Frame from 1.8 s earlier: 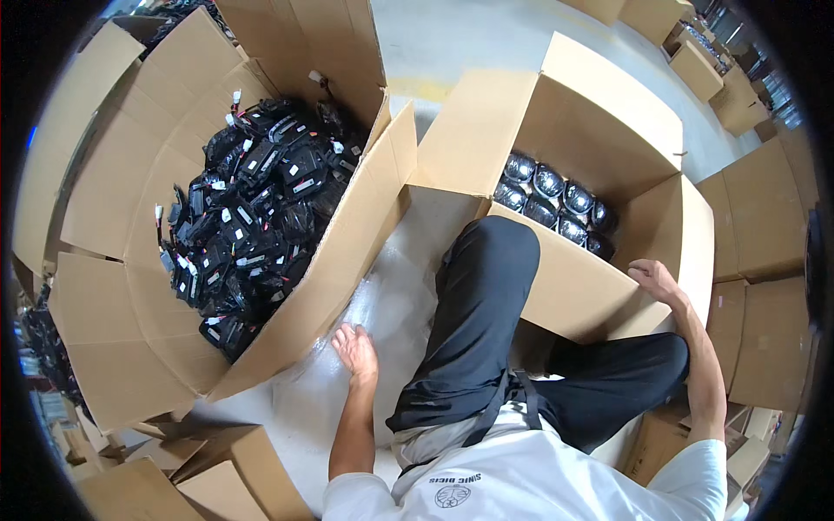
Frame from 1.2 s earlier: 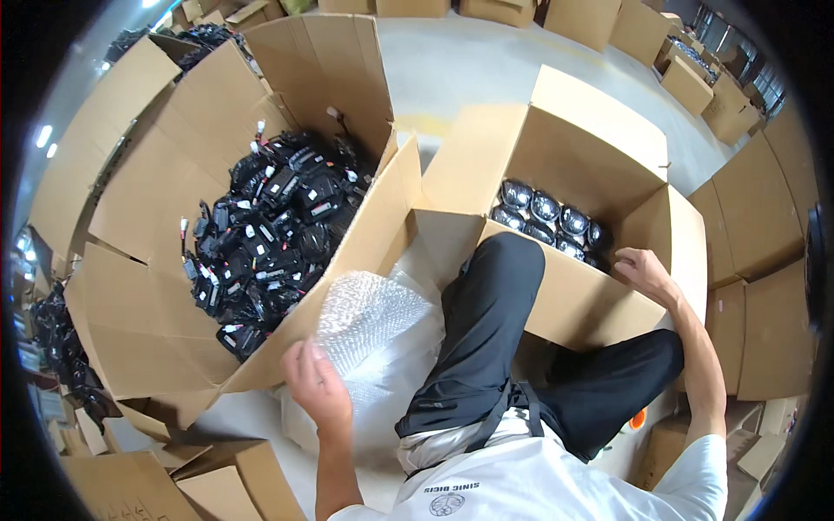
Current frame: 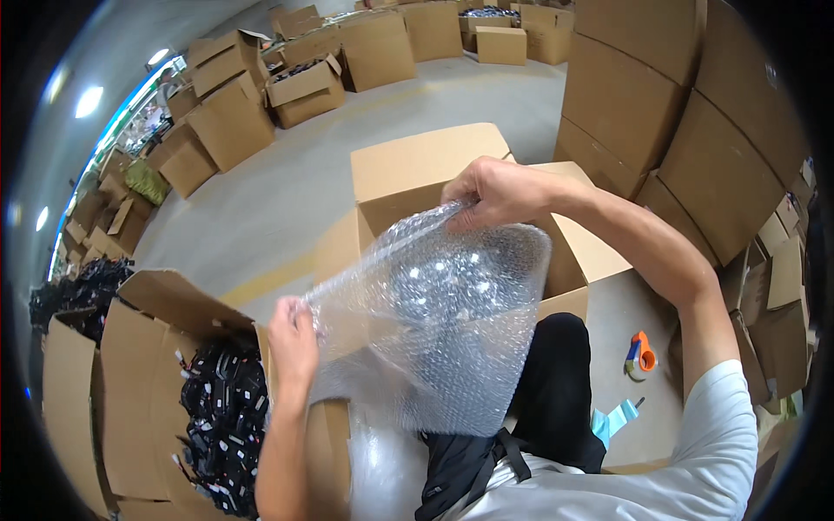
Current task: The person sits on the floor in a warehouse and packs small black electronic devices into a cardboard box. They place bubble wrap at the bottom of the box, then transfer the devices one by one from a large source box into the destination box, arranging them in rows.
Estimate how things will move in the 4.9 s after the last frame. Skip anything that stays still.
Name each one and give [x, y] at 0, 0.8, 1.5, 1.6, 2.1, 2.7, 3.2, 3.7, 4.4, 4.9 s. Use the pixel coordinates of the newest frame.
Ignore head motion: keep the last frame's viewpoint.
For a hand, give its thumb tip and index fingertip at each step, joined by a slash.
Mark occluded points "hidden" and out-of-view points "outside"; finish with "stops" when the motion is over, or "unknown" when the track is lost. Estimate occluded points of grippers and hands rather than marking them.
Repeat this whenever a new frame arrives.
clear bubble wrap sheet: [443, 313] [455, 264] [463, 293] stops
black wired electronic device: hidden hidden hidden hidden hidden hidden hidden [191, 396] [354, 176] [414, 263]
black wired electronic device with silver rim: hidden hidden hidden hidden hidden hidden hidden hidden [374, 264] [364, 233]
black wired electronic device: hidden hidden hidden hidden hidden hidden hidden hidden [388, 303] [378, 247]
left hand: [309, 306]/[309, 310] [418, 309]/[417, 312] [436, 332]/[436, 329] [452, 299]/[450, 289] [215, 411]/[201, 419] [227, 440]/[207, 418] [229, 407]/[221, 409] [167, 402]/[172, 401] [311, 229]/[323, 223] [340, 236]/[325, 239]
right hand: [465, 229]/[460, 217] [515, 291]/[518, 292] [527, 327]/[533, 319] [534, 321]/[537, 310] [535, 291]/[540, 293] [531, 288]/[540, 295] [541, 289]/[549, 295] [530, 285]/[537, 288] [382, 147]/[362, 153] [416, 258]/[414, 256]

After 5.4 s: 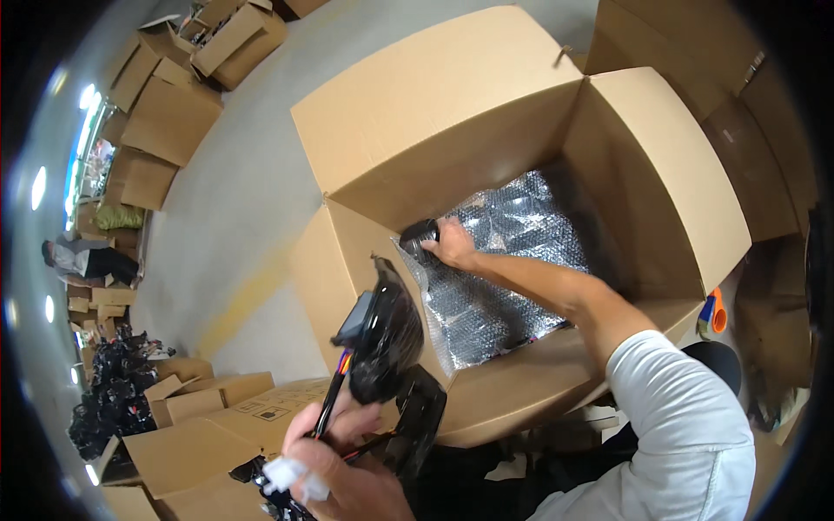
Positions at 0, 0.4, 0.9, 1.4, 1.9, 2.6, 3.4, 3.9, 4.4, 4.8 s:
black wired electronic device with silver rim: [382, 332] [391, 273] [470, 219] [471, 227] stops
black wired electronic device: [414, 419] [471, 416] [482, 366] [454, 386] [485, 249] [532, 193] [510, 209] stops
black wired electronic device: hidden hidden hidden hidden hidden hidden hidden [267, 504] [320, 494] [555, 184]
black wired electronic device: hidden hidden hidden hidden hidden hidden hidden [242, 511] [214, 481] [350, 364]
left hand: [298, 442]/[318, 402] [330, 405]/[367, 368] [360, 400]/[390, 352] [294, 438]/[324, 360] [450, 377]/[427, 331] [546, 402]/[496, 341] [318, 460]/[286, 452] [256, 518]/[251, 509] outside/[208, 488] [369, 400]/[353, 368]
right hand: [420, 245]/[433, 229] [430, 258]/[375, 283] [473, 214]/[469, 208] [465, 294]/[465, 322] [478, 196]/[455, 228] [537, 185]/[534, 168] [520, 419]/[505, 388] [515, 414]/[504, 389] outside/[298, 471] [555, 173]/[558, 165]

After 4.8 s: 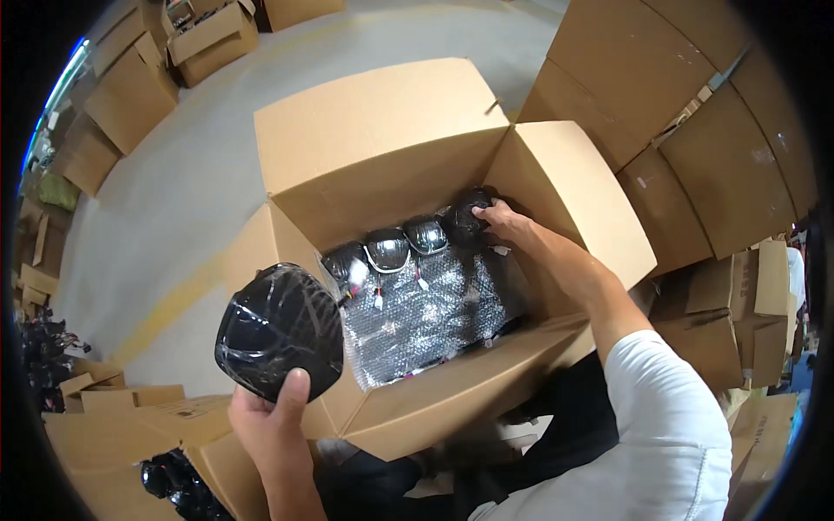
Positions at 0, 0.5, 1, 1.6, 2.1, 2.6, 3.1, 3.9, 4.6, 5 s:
black wired electronic device: [279, 333] [305, 342] [393, 278] [386, 286] [364, 316] stops
black wired electronic device: hidden hidden hidden hidden hidden hidden [151, 485] [416, 303] [411, 300] [409, 299]
black wired electronic device: hidden hidden hidden hidden hidden hidden [186, 500] [270, 360] [340, 296] [468, 268]
left hand: [295, 371]/[279, 345] [314, 369]/[302, 349] [256, 380]/[233, 363] [279, 395]/[236, 371] [186, 486]/[184, 481] [221, 450]/[198, 444] [175, 516]/[167, 507] [243, 376]/[248, 346] [309, 365]/[336, 344] [318, 384]/[326, 356]
right hand: [469, 207]/[474, 202] [444, 205]/[450, 189] [386, 266]/[385, 262] [391, 298]/[404, 296] [429, 414]/[417, 385] [426, 420]/[421, 393] [421, 420]/[418, 393] [417, 277]/[416, 263] [396, 313]/[362, 281] [461, 270]/[463, 266]

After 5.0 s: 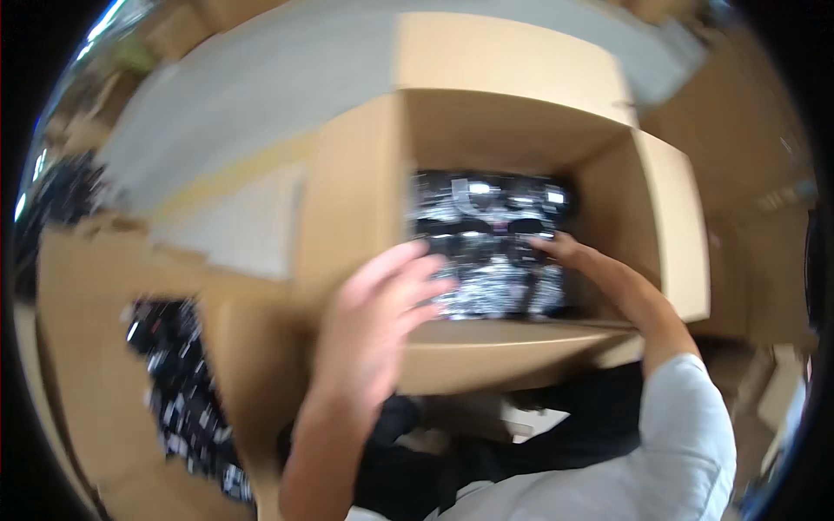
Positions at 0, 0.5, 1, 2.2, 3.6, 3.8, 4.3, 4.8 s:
black wired electronic device: [526, 242] [508, 252] stops
black wired electronic device: hidden hidden hidden [271, 361] [548, 241] [540, 248] [544, 247] [547, 247]
black wired electronic device: hidden hidden [231, 323] [257, 460] [429, 295] [422, 298] [449, 307] [422, 299]
left hand: [402, 273]/[405, 255] [270, 341]/[285, 321] [241, 326]/[243, 320] [80, 350]/[166, 319] [383, 228]/[387, 238] [366, 229]/[379, 234] [439, 238]/[437, 240] [352, 232]/[328, 221]
right hand: [519, 242]/[518, 240] [484, 337]/[475, 317] [482, 366]/[479, 322] [396, 383]/[328, 364] [555, 236]/[566, 224] [551, 255]/[564, 234] [485, 307]/[438, 234] [424, 285]/[431, 283]

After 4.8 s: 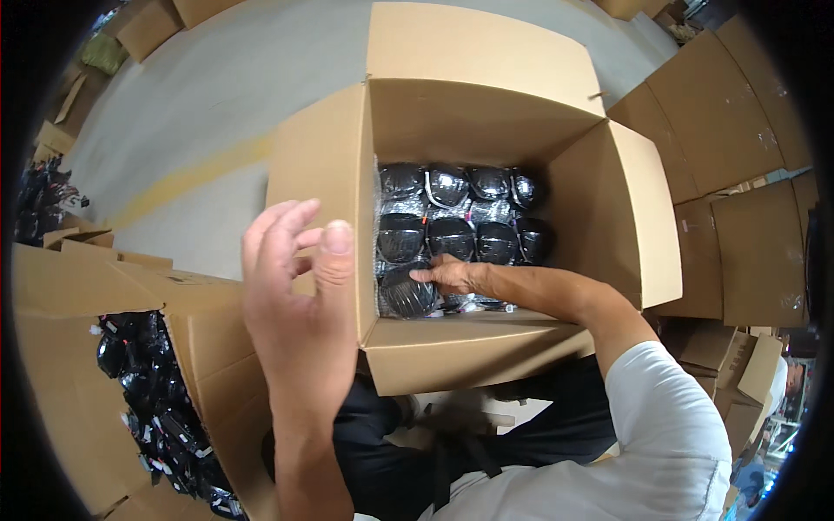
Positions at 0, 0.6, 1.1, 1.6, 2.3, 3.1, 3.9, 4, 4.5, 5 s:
black wired electronic device: hidden hidden hidden hidden [164, 436] [496, 256] [446, 285] [448, 286] [454, 286] [464, 285]
black wired electronic device: hidden hidden [217, 337] [203, 362] hidden [147, 254] [256, 232] [315, 222] [452, 222] [483, 231]
left hand: [340, 226]/[312, 213] [293, 294]/[288, 277] [228, 352]/[207, 339] [208, 366]/[200, 370] unknown
right hand: [409, 275]/[416, 273] [408, 307]/[417, 308] [433, 366]/[434, 330] [435, 358]/[442, 330] outside [495, 269]/[500, 243] [459, 290]/[474, 278] [457, 283]/[476, 269] [626, 246]/[499, 112] [514, 252]/[509, 221]

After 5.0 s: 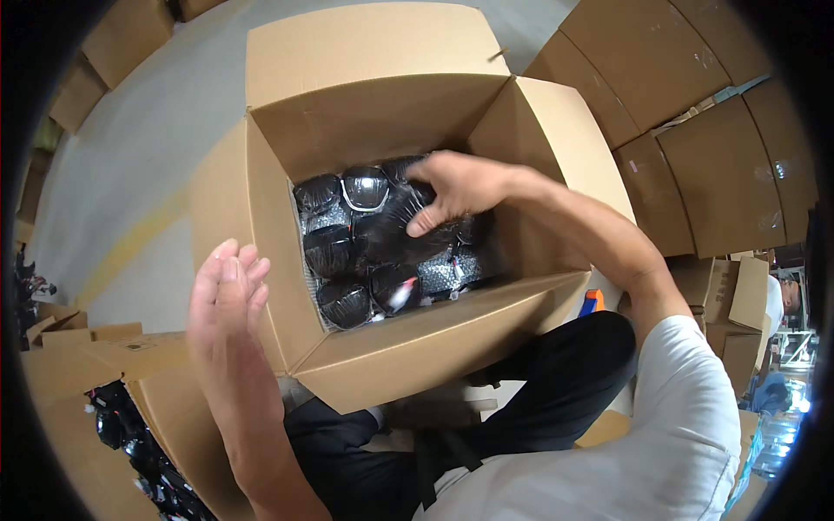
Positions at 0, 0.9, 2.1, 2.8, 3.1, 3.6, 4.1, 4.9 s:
black wired electronic device: [397, 228] hidden hidden [439, 273] [439, 273] [439, 273] [439, 273] hidden
black wired electronic device: hidden hidden [176, 486] [493, 252] [490, 266] [477, 262] [472, 264] hidden
left hand: [238, 258]/[242, 247] [249, 317]/[231, 292] outside/[130, 481] [313, 369]/[285, 325] [317, 367]/[281, 320] [318, 386]/[278, 341] [308, 478]/[305, 471] [333, 440]/[332, 439]
right hand: [423, 244]/[418, 211] [453, 267]/[455, 242] [359, 425]/[266, 348] [483, 229]/[493, 230] [485, 261]/[495, 242] [489, 276]/[482, 244] [494, 253]/[491, 231] [502, 260]/[500, 239]

